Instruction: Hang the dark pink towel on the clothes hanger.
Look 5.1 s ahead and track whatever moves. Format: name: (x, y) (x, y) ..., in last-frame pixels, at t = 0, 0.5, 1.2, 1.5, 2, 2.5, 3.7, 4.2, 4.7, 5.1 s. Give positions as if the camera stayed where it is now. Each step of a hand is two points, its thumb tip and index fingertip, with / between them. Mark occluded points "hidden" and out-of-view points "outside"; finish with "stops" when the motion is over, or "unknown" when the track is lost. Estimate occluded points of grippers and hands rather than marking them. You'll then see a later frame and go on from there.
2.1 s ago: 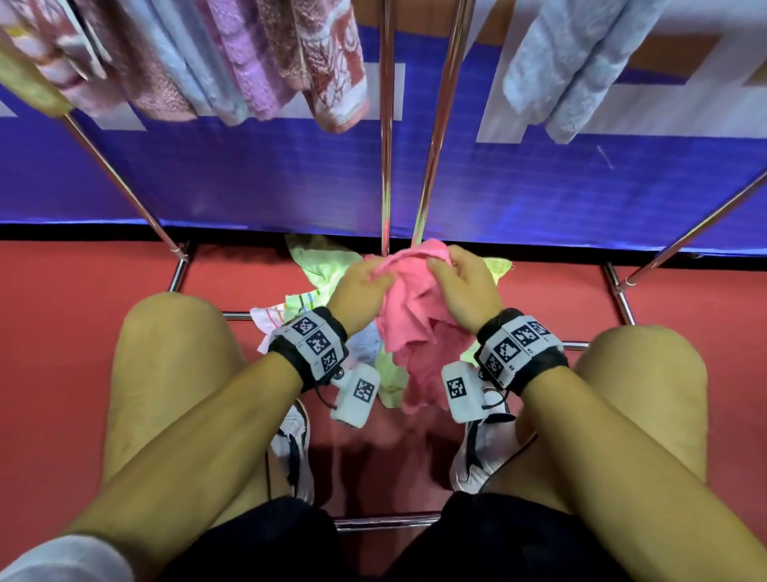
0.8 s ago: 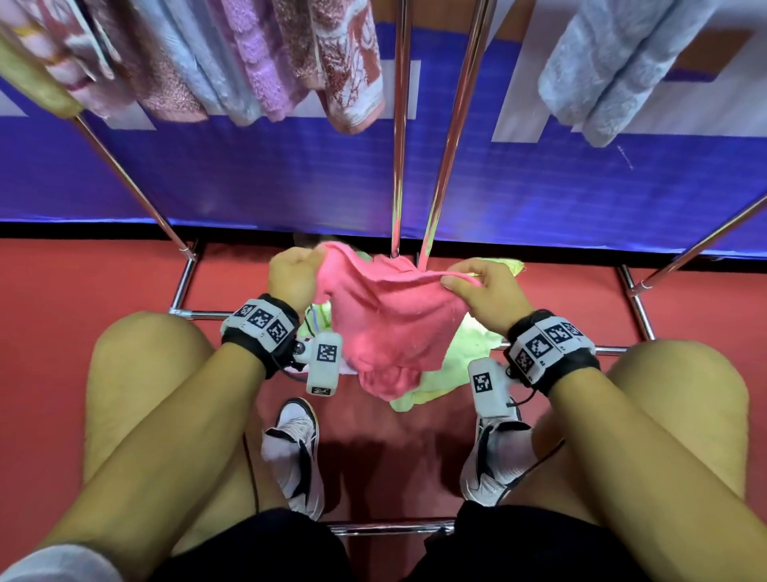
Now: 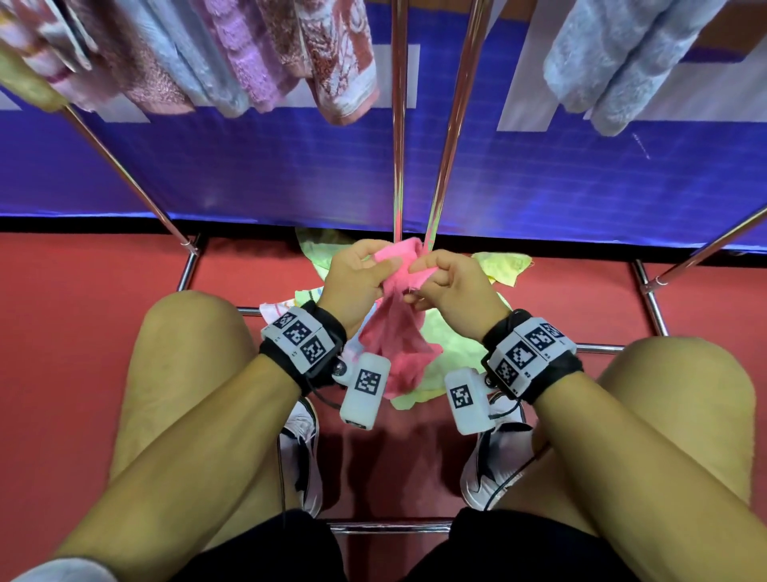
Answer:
dark pink towel: (400, 326) (397, 338) (392, 342) (394, 342) (376, 314) (386, 302) (387, 287) (362, 127) outside outside
left hand: (397, 265)/(398, 255) (407, 271)/(415, 268) (406, 273)/(420, 272) (411, 274)/(414, 269) (352, 236)/(359, 237) (322, 233)/(332, 235) (311, 189)/(322, 191) outside unknown
right hand: (420, 285)/(411, 277) (408, 277)/(409, 290) (405, 277)/(407, 293) (400, 276)/(412, 295) (425, 298)/(429, 299) (430, 253)/(451, 229) (447, 201)/(454, 218) outside unknown

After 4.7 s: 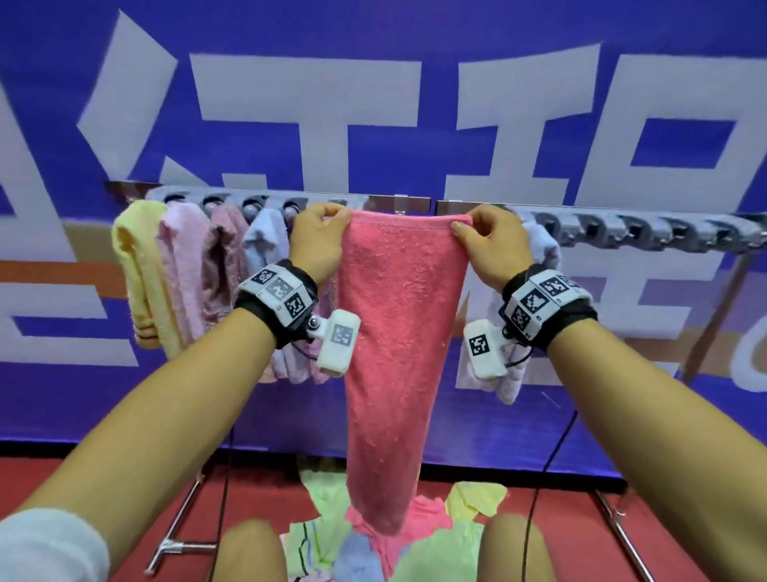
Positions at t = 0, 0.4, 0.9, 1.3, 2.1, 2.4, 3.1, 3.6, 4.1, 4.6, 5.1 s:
dark pink towel: (395, 354) (402, 383) (404, 408) (387, 404) (379, 389) (379, 381) (415, 355) (439, 362) (450, 353) (459, 336) (451, 322)
left hand: (350, 211)/(355, 219) (363, 228)/(363, 238) (401, 241)/(397, 248) (403, 247)/(404, 253) (396, 249)/(401, 245) (399, 240)/(408, 240) (418, 190)/(424, 189) (426, 214)/(432, 221) (455, 331)/(445, 343) (491, 261)/(494, 284) (468, 282)/(457, 311)
right hand: (455, 221)/(458, 231) (464, 239)/(457, 232) (427, 260)/(405, 256) (396, 260)/(403, 256) (389, 252)/(401, 252) (395, 244)/(415, 258) (447, 218)/(464, 200) (429, 215)/(438, 212) (532, 187)/(544, 189) (490, 242)/(483, 263) (474, 235)/(475, 262)

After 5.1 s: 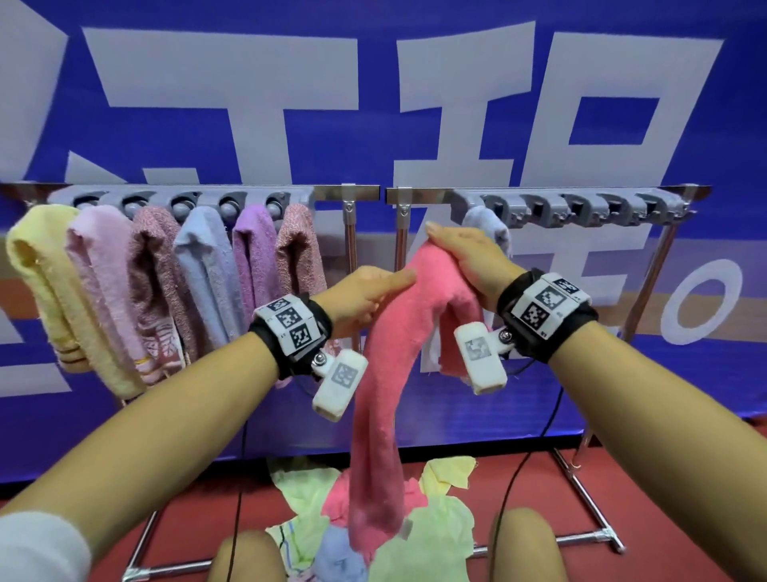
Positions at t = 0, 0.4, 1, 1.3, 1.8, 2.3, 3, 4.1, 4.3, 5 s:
dark pink towel: (407, 318) (422, 297) (445, 286) (468, 294) (536, 303) (547, 273) (537, 274) (512, 295) stops
left hand: (422, 276)/(413, 306) (434, 253)/(433, 280) (437, 261)/(440, 289) (477, 247)/(486, 269) (534, 234)/(533, 227) (565, 238)/(549, 216) (500, 234)/(519, 191) (491, 257)/(529, 203) (496, 272)/(544, 223) (515, 338)/(503, 330)
right hand: (424, 226)/(428, 255) (447, 241)/(450, 267) (450, 235)/(441, 260) (469, 250)/(452, 272) (565, 217)/(564, 226) (555, 188)/(549, 204) (539, 184)/(542, 194) (551, 237)/(539, 218) (548, 240)/(540, 222) (538, 244)/(533, 222)

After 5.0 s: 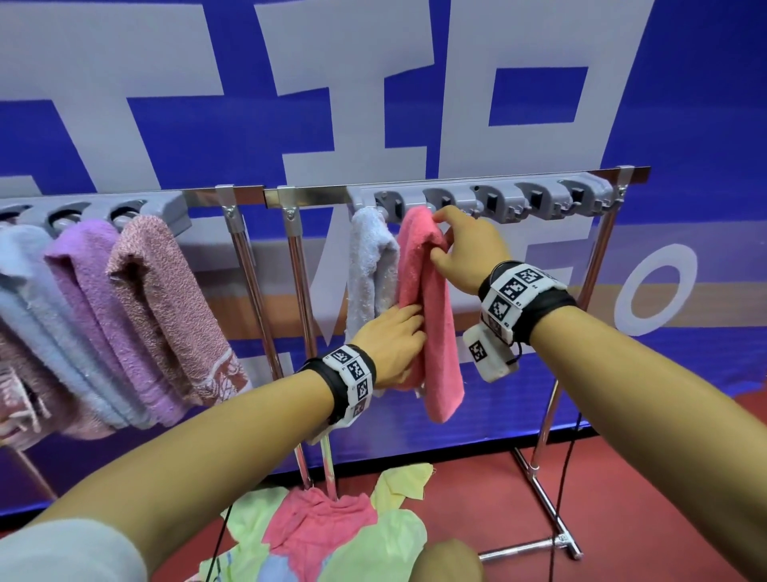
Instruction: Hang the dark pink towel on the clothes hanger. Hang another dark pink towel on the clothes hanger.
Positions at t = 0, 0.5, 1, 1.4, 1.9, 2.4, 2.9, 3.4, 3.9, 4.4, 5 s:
dark pink towel: (431, 306) (426, 310) (420, 330) (426, 351) stops
dark pink towel: (314, 526) (314, 526) (314, 526) (314, 526) (314, 526) (314, 526) (314, 526) (317, 527) (292, 507) (273, 529) (267, 575)
left hand: (415, 362)/(408, 350) (418, 363)/(412, 353) (369, 321)/(373, 306) (276, 375)/(278, 318) (233, 448)/(232, 396) (254, 477)/(251, 442) (263, 520)/(263, 499) (271, 573)/(265, 553) (275, 558)/(276, 525) (258, 512)/(265, 499) (203, 518)/(182, 542)
right hand: (435, 250)/(431, 223) (412, 244)/(422, 229) (395, 261)/(397, 244) (308, 360)/(310, 305) (255, 443)/(265, 392) (278, 496)/(283, 466) (286, 552)/(289, 530) outside/(298, 576) (277, 552)/(279, 541) (242, 496)/(249, 490) (282, 528)/(278, 515)

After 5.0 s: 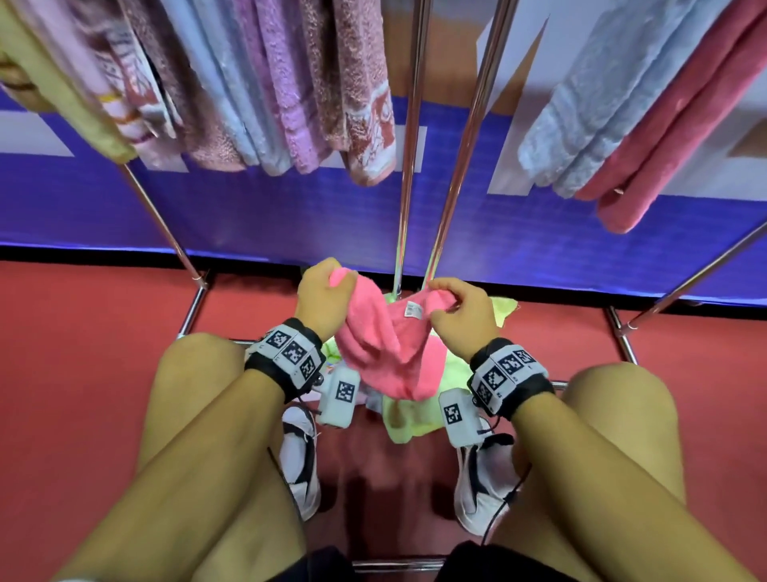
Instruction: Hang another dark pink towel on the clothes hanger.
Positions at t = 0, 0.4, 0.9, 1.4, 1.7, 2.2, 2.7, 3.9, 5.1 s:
dark pink towel: (389, 342) (388, 358) (400, 343) (390, 353) (390, 353) (397, 344) (408, 368) (410, 365) (402, 327)
left hand: (350, 273)/(337, 286) (345, 303)/(349, 294) (326, 300)/(320, 280) (320, 305)/(327, 299) (341, 308)/(330, 294) (371, 303)/(373, 301) (407, 316)/(415, 307) (411, 304)/(419, 303) (354, 264)/(359, 261)
right hand: (432, 301)/(425, 290) (433, 303)/(441, 314) (501, 297)/(506, 310) (475, 315)/(475, 321) (468, 319)/(466, 303) (450, 335)/(430, 320) (417, 317)/(416, 322) (414, 309)/(426, 320) (453, 293)/(452, 287)

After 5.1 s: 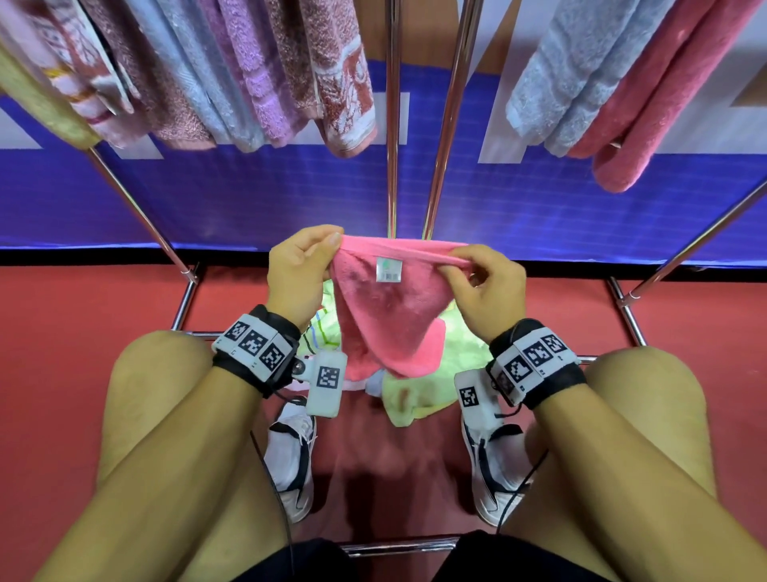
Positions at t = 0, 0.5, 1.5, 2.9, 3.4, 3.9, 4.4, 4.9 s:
dark pink towel: (393, 306) (394, 309) (405, 335) (405, 341) (402, 340) (404, 319) (393, 292) (401, 136)
left hand: (335, 239)/(341, 235) (332, 247)/(338, 246) (401, 276)/(408, 265) (410, 300)/(414, 280) (396, 290)/(401, 282) (380, 269)/(388, 260) (362, 228)/(372, 213) outside
right hand: (442, 264)/(441, 258) (440, 258)/(447, 274) (415, 284)/(409, 284) (407, 296)/(415, 299) (418, 309)/(412, 302) (411, 289)/(427, 253) (410, 228)/(410, 236) outside

